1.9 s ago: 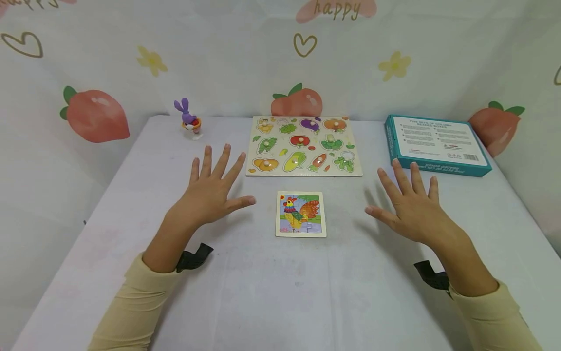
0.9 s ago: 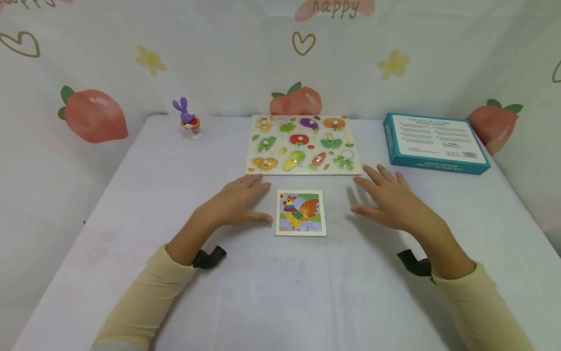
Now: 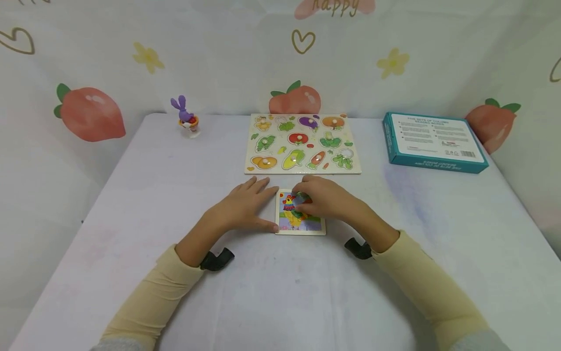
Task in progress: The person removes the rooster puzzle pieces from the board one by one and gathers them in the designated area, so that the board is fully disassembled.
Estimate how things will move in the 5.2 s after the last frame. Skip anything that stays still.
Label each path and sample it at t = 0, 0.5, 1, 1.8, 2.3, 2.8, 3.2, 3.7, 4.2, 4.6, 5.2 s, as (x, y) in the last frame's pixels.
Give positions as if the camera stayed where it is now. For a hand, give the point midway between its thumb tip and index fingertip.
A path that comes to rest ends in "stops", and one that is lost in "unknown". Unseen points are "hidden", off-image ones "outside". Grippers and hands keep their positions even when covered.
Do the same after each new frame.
jigsaw piece with rooster head and red sun: (287, 199) (287, 199) (286, 200) (285, 199) (283, 197) (285, 195) (301, 192) (323, 190) (334, 192) stops
right hand: (291, 205) (288, 204) (288, 203) (287, 197) (283, 196) (286, 191) (300, 190) (324, 187) (335, 187) stops

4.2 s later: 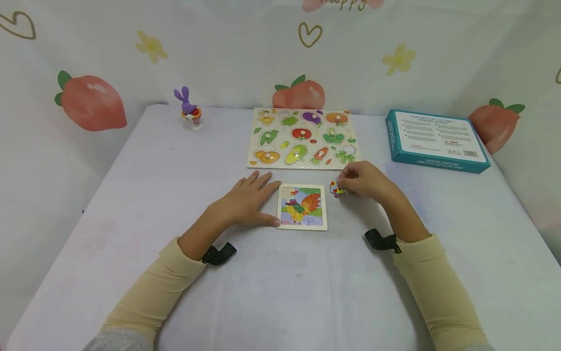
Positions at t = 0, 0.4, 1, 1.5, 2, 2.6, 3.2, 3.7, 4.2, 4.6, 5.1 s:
jigsaw piece with blue sky and red tab: (302, 192) (302, 192) (302, 192) (302, 192) (302, 192) (302, 192) (302, 192) (301, 192) (300, 192) (301, 187) (313, 181)
right hand: (338, 183) (339, 185) (339, 186) (339, 185) (334, 183) (301, 197) (300, 198) (301, 196) (303, 193) (304, 186) (316, 181)

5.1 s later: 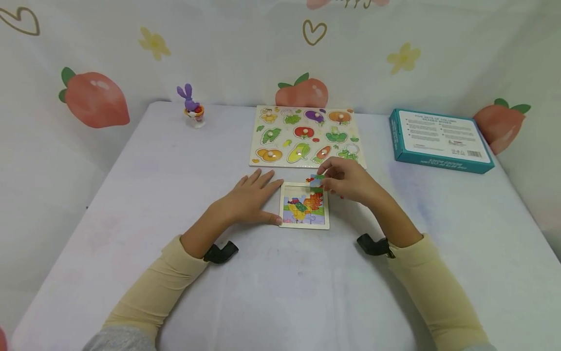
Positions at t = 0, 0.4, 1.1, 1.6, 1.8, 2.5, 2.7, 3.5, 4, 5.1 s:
jigsaw piece with blue sky and red tab: (316, 180) (332, 181) (364, 186) (369, 192) stops
right hand: (318, 180) (336, 178) (370, 184) (374, 189) (374, 189) (373, 187) (369, 186) (317, 199) (314, 200) (314, 194)

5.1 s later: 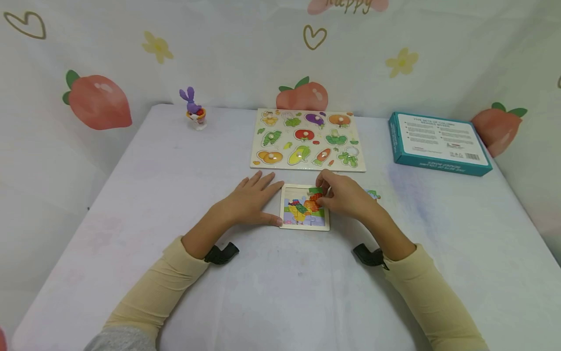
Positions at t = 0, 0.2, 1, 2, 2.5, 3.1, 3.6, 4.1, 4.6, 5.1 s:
green and orange tail jigsaw piece: (316, 194) (315, 194) (326, 191) (376, 185) (394, 183) (397, 192) (395, 197) stops
right hand: (315, 195) (315, 194) (328, 189) (381, 180) (398, 178) (400, 187) (400, 192) (398, 192) (360, 196) (303, 207)

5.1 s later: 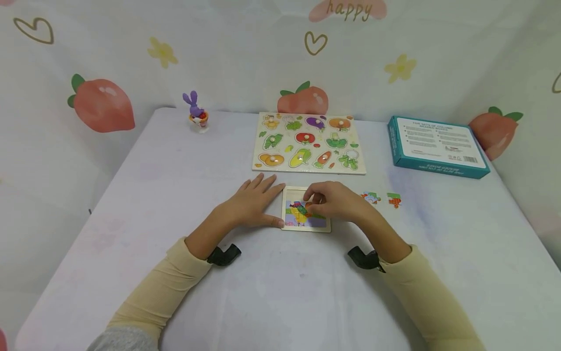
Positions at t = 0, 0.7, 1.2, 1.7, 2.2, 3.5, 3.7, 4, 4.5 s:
jigsaw piece with rooster chest and grass: (293, 208) (293, 208) (292, 207) (292, 207) (292, 207) (323, 201) (332, 201) (337, 201) (343, 208)
right hand: (305, 208) (296, 211) (295, 209) (295, 206) (293, 207) (327, 199) (336, 199) (343, 201) (348, 209)

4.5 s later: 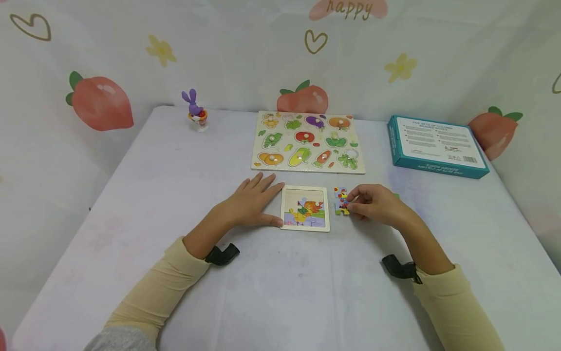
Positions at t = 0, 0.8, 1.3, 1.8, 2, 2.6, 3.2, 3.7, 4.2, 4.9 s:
jigsaw piece with green rooster wing: (304, 208) (304, 208) (304, 208) (304, 208) (304, 208) (304, 208) (304, 206) (305, 206) (303, 207) (316, 206)
right hand: (347, 208) (349, 209) (333, 205) (306, 203) (305, 203) (308, 202) (307, 199) (305, 201) (304, 204) (320, 201)

